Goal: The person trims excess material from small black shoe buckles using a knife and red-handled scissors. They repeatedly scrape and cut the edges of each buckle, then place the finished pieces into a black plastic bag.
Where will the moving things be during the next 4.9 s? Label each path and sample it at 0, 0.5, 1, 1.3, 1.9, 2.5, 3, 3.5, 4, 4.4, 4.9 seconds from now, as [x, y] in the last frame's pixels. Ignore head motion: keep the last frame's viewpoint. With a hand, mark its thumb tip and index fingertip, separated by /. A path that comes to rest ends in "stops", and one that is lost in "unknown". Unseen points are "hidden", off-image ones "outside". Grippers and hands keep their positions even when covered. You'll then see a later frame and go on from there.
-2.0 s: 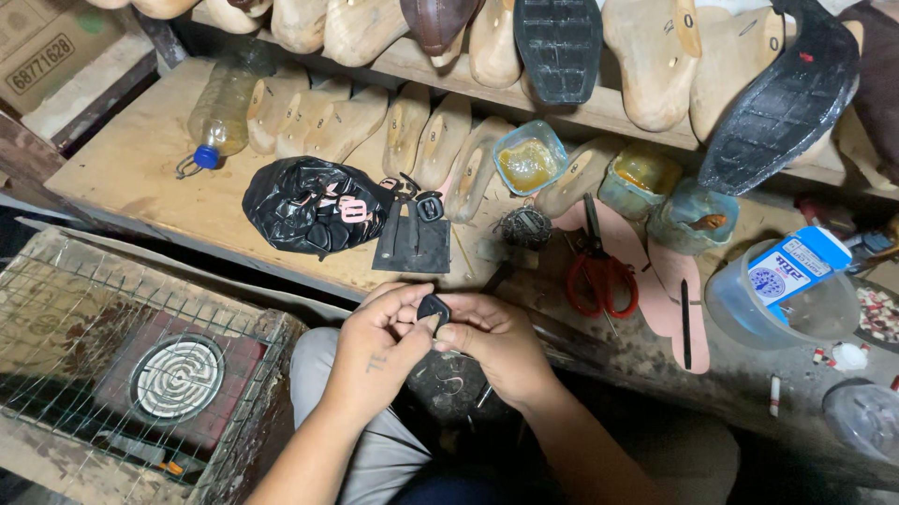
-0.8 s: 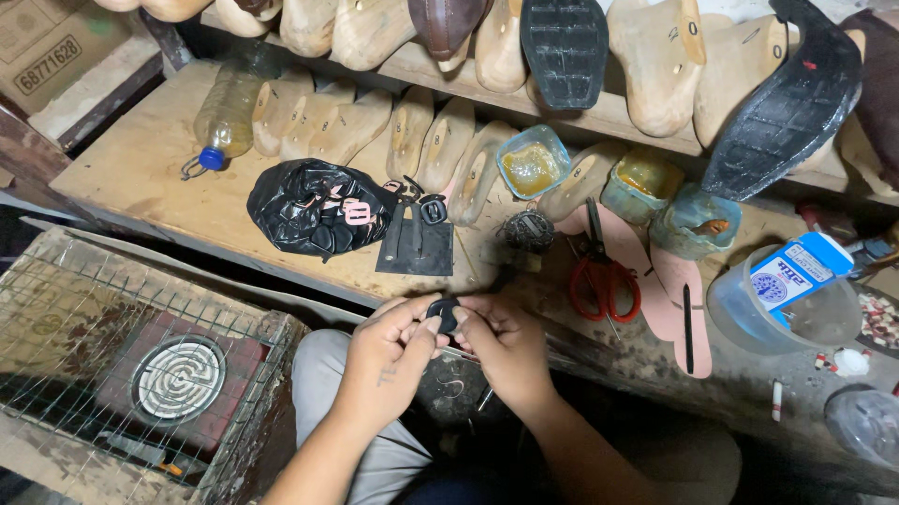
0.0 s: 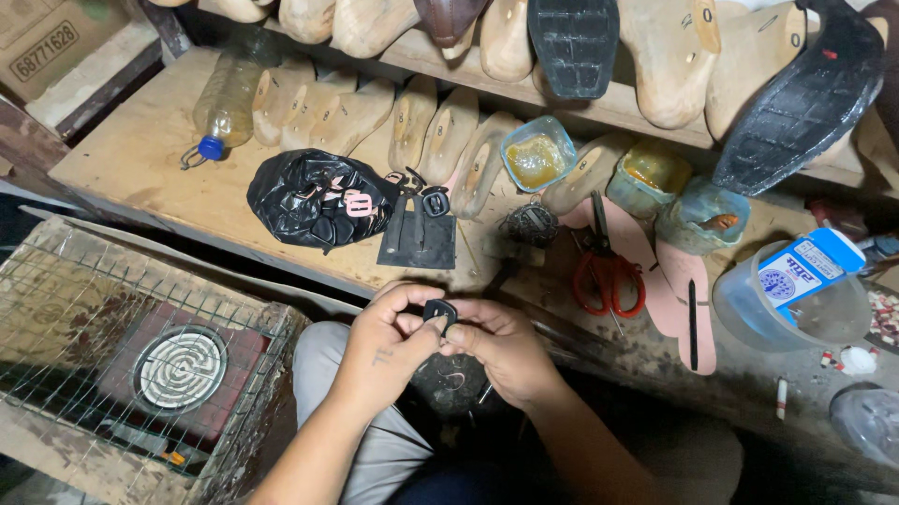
small black buckle with pink backing: [440, 313] [439, 324] [433, 294] [431, 296] [432, 297] [431, 298] [432, 298] [420, 283] [426, 295] [433, 319] [436, 304]
cobbler's hammer: hidden hidden [500, 292] [475, 289] [467, 281] [458, 287] [456, 283] [485, 284] [475, 360] [488, 362] [486, 376]
left hand: [438, 328]/[439, 300] [431, 328]/[438, 311] [424, 315]/[431, 303] [432, 312]/[426, 290] [431, 309]/[419, 278] [430, 312]/[416, 276] [429, 311]/[407, 267] [413, 291]/[416, 272] [422, 300]/[423, 280] [425, 322]/[443, 309] [422, 305]/[433, 280]
right hand: [455, 333]/[443, 311] [459, 328]/[458, 316] [525, 330]/[527, 297] [483, 319]/[479, 286] [471, 314]/[463, 285] [460, 323]/[456, 279] [460, 320]/[453, 292] [498, 317]/[511, 280] [453, 358]/[464, 338] [457, 367]/[471, 360] [470, 373]/[472, 357]

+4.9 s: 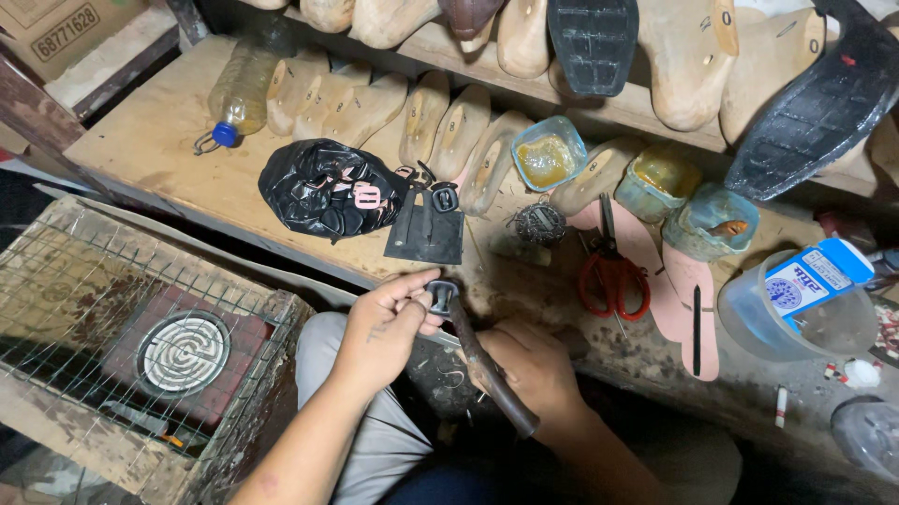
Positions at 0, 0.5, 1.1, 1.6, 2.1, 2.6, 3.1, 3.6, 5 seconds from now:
small black buckle with pink backing: [440, 297] [447, 305] [438, 299] [463, 319] [456, 337] [458, 346] [459, 350] [460, 349] [434, 295]
cobbler's hammer: [487, 370] [471, 385] [509, 362] [518, 320] [505, 332] [507, 340] [508, 339] [510, 343] [471, 278]
left hand: [426, 298]/[438, 274] [429, 303]/[441, 288] [422, 298]/[431, 281] [429, 349]/[447, 302] [445, 343]/[464, 320] [441, 354]/[458, 326] [444, 358]/[466, 332] [447, 355]/[460, 327] [426, 297]/[424, 291]
right hand: [471, 367]/[474, 351] [459, 377]/[461, 357] [476, 349]/[490, 358] [474, 328]/[468, 317] [473, 342]/[463, 317] [475, 343]/[468, 327] [469, 350]/[468, 321] [472, 349]/[471, 335] [468, 296]/[462, 271]

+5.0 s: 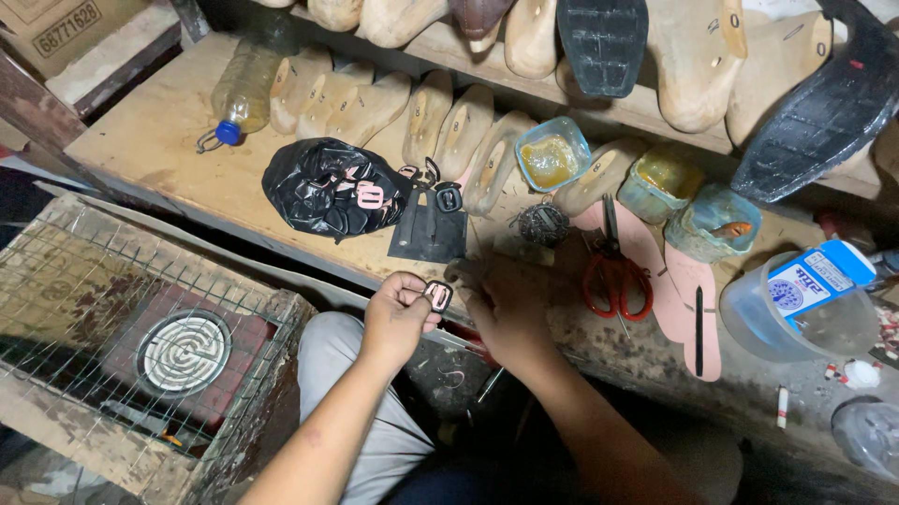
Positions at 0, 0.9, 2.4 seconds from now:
cobbler's hammer: [475, 278] [496, 358] [492, 355]
right hand: [472, 296]/[466, 271] [478, 355]/[472, 314] [470, 351]/[468, 318]

